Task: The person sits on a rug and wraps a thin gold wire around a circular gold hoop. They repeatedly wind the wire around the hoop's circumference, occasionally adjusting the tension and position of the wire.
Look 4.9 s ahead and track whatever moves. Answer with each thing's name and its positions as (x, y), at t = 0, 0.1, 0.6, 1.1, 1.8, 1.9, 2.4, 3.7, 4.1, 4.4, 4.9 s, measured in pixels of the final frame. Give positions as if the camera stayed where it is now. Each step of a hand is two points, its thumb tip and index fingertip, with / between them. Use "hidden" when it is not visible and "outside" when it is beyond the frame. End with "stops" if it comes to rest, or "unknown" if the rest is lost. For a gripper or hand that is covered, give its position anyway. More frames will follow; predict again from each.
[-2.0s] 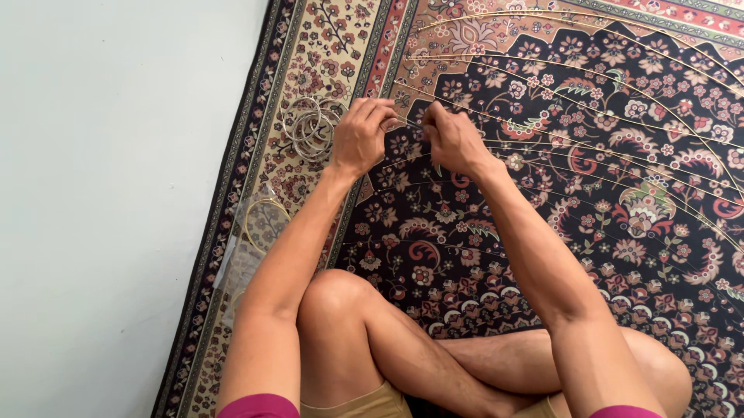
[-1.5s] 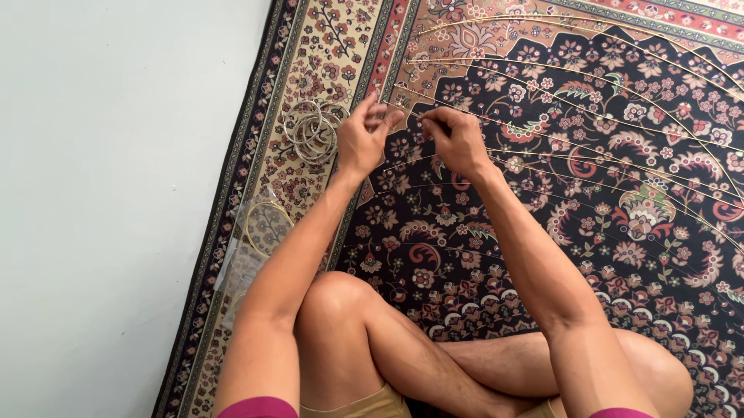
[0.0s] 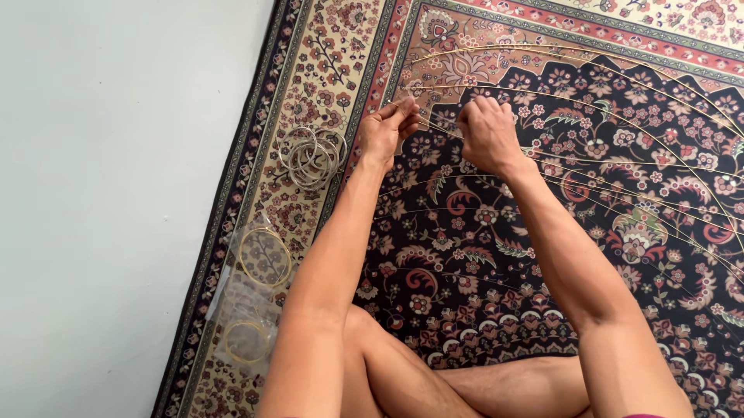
bunch of thin gold wires: (564, 172) (564, 171) (565, 173) (585, 175) (574, 171) (567, 170) (563, 168) (566, 173) (567, 166) (583, 166) (513, 152)
left hand: (411, 98)/(412, 101) (411, 100)/(411, 102) (411, 104)/(413, 103) (413, 102)/(416, 101) (415, 97)/(418, 91) (416, 96)/(419, 92) (421, 93)/(421, 95) (426, 97)/(424, 100) (436, 95)/(442, 96) (388, 84)/(407, 91) (242, 89)/(261, 92)
right hand: (461, 129)/(465, 123) (458, 130)/(463, 125) (438, 67)/(442, 65) (435, 72)/(444, 52) (448, 67)/(446, 66) (442, 75)/(442, 75) (424, 107)/(422, 100) (431, 111)/(430, 107) (440, 112)/(438, 106) (471, 126)/(469, 127) (551, 160)/(546, 159)

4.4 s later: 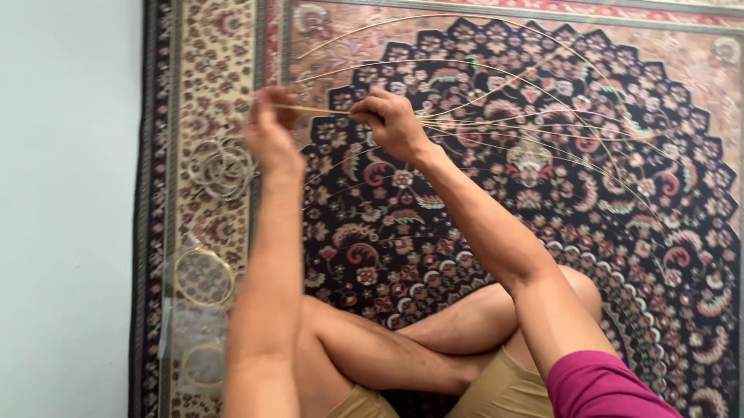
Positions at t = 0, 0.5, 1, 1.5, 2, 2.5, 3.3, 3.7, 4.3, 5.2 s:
bunch of thin gold wires: (459, 123) (402, 126) (396, 139) (418, 178) (486, 306) outside outside (516, 377) (447, 303) (406, 298)
left hand: (260, 89)/(283, 92) (106, 128)/(128, 126) (69, 151)/(90, 143) (101, 131)/(123, 136) (242, 246)/(251, 245) (359, 332)/(378, 338) (364, 325)/(386, 327) (335, 309)/(356, 305) (424, 323)/(431, 319) (397, 291)/(409, 286)
right hand: (354, 112)/(353, 112) (437, 125)/(433, 126) (570, 129)/(559, 129) (626, 188)/(618, 183) (656, 318)/(653, 308) (489, 329)/(473, 306) (422, 359)/(412, 356) (445, 320)/(439, 317) (452, 297)/(432, 280) (421, 312)/(417, 303)

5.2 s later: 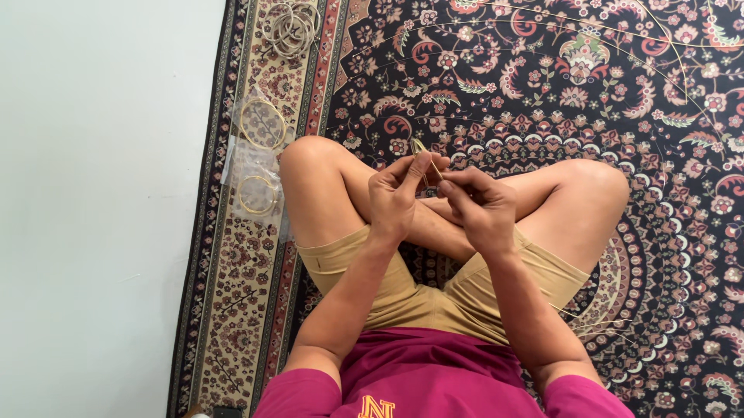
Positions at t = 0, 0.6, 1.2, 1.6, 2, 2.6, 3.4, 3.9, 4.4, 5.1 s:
bunch of thin gold wires: (432, 166) (407, 153) (431, 154) (441, 165) (448, 169) (430, 149) (428, 168) (447, 180) (439, 226) (439, 224)
left hand: (426, 155)/(438, 155) (391, 151)/(404, 147) (393, 155)/(407, 153) (404, 159)/(417, 166) (413, 157)/(426, 165) (398, 143)/(410, 147) (386, 138)/(402, 135) (265, 94)/(288, 91) (384, 111)/(416, 112) (385, 111)/(419, 129)
right hand: (445, 183)/(442, 173) (425, 193)/(423, 184) (435, 188)/(437, 184) (453, 181)/(460, 176) (448, 185)/(447, 181) (422, 194)/(416, 187) (426, 199)/(420, 191) (516, 215)/(499, 208) (436, 214)/(417, 209) (436, 212)/(421, 212)

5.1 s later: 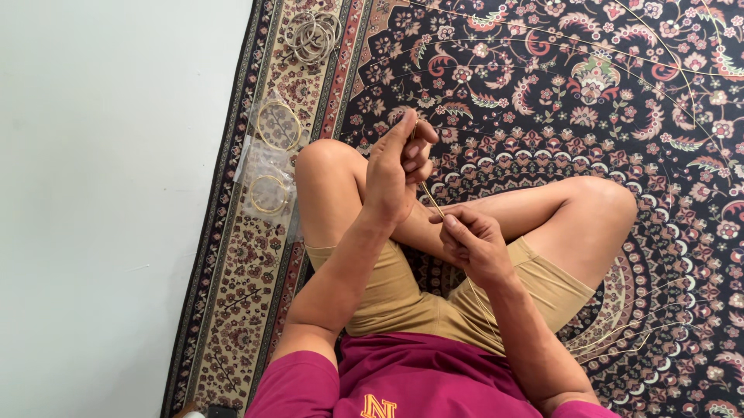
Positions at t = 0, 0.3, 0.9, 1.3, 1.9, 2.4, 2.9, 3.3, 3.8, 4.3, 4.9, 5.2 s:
bunch of thin gold wires: (451, 230) (484, 202) (474, 158) (454, 165) (440, 168) (451, 155) (455, 155) (459, 170) (470, 161) (485, 169) (503, 163) (482, 155)
left hand: (407, 117)/(438, 136) (358, 100)/(383, 127) (453, 165)/(474, 166) (455, 163)/(469, 164) (439, 160)/(456, 156) (436, 162)/(452, 163) (425, 155)/(442, 160) (429, 158)/(445, 165) (426, 155)/(442, 164) (439, 160)/(456, 171) (440, 161)/(461, 169) (429, 152)/(448, 154)
right hand: (448, 219)/(433, 218) (491, 212)/(482, 213) (487, 180)/(480, 168) (458, 181)/(455, 172) (450, 191)/(449, 182) (442, 193)/(444, 186) (446, 186)/(457, 179) (448, 190)/(454, 184) (466, 190)/(480, 167) (508, 201)/(530, 189) (500, 183)/(515, 190) (499, 196)/(523, 190)

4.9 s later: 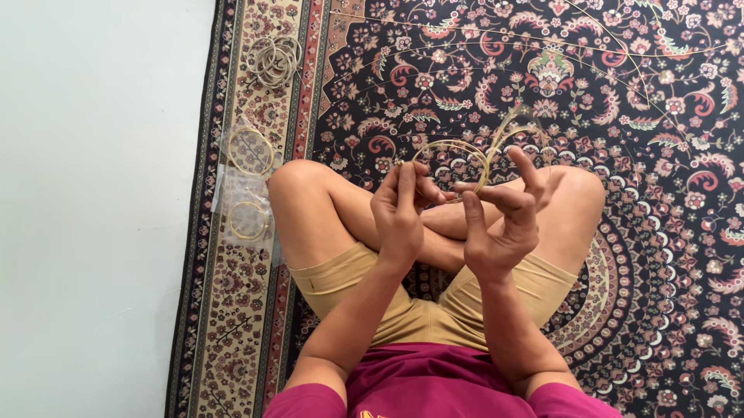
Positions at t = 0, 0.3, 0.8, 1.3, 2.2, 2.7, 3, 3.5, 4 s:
bunch of thin gold wires: (465, 165) (446, 159) (421, 153) (398, 144) (443, 180) (473, 210) (469, 213) (465, 207) (445, 175)
left hand: (406, 170)/(427, 175) (395, 163)/(413, 162) (357, 150)/(378, 148) (343, 155)/(361, 151) (371, 157)/(395, 164) (454, 191)/(461, 208) (453, 182)/(462, 199) (455, 183)/(464, 198) (426, 156)/(440, 168)
right hand: (464, 186)/(478, 191) (466, 197)/(488, 189) (529, 193)/(519, 191) (545, 183)/(540, 176) (563, 168)/(559, 155) (472, 160)/(467, 157) (459, 173)/(450, 170) (457, 165)/(445, 161) (447, 177)/(446, 163)

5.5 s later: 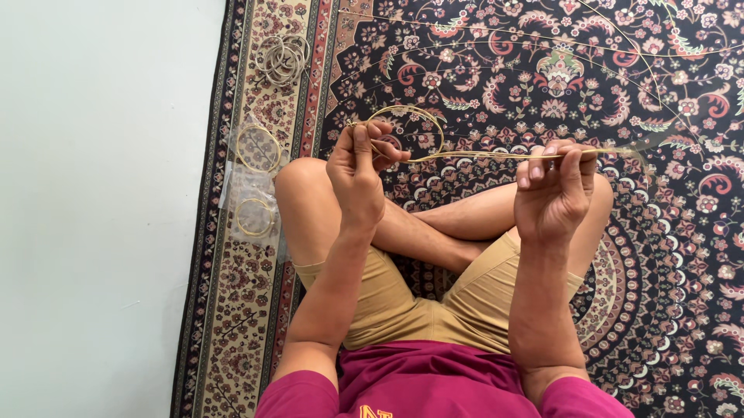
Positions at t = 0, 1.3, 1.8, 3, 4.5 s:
bunch of thin gold wires: (424, 142) (470, 205) (455, 175) (456, 166) (466, 181)
left hand: (356, 130)/(379, 138) (458, 190)/(463, 208) (443, 152)/(454, 170) (429, 148)/(443, 167) (410, 149)/(418, 174)
right hand: (576, 154)/(564, 153) (455, 163)/(454, 165) (489, 144)/(481, 131) (492, 162)/(485, 159) (597, 136)/(586, 131)

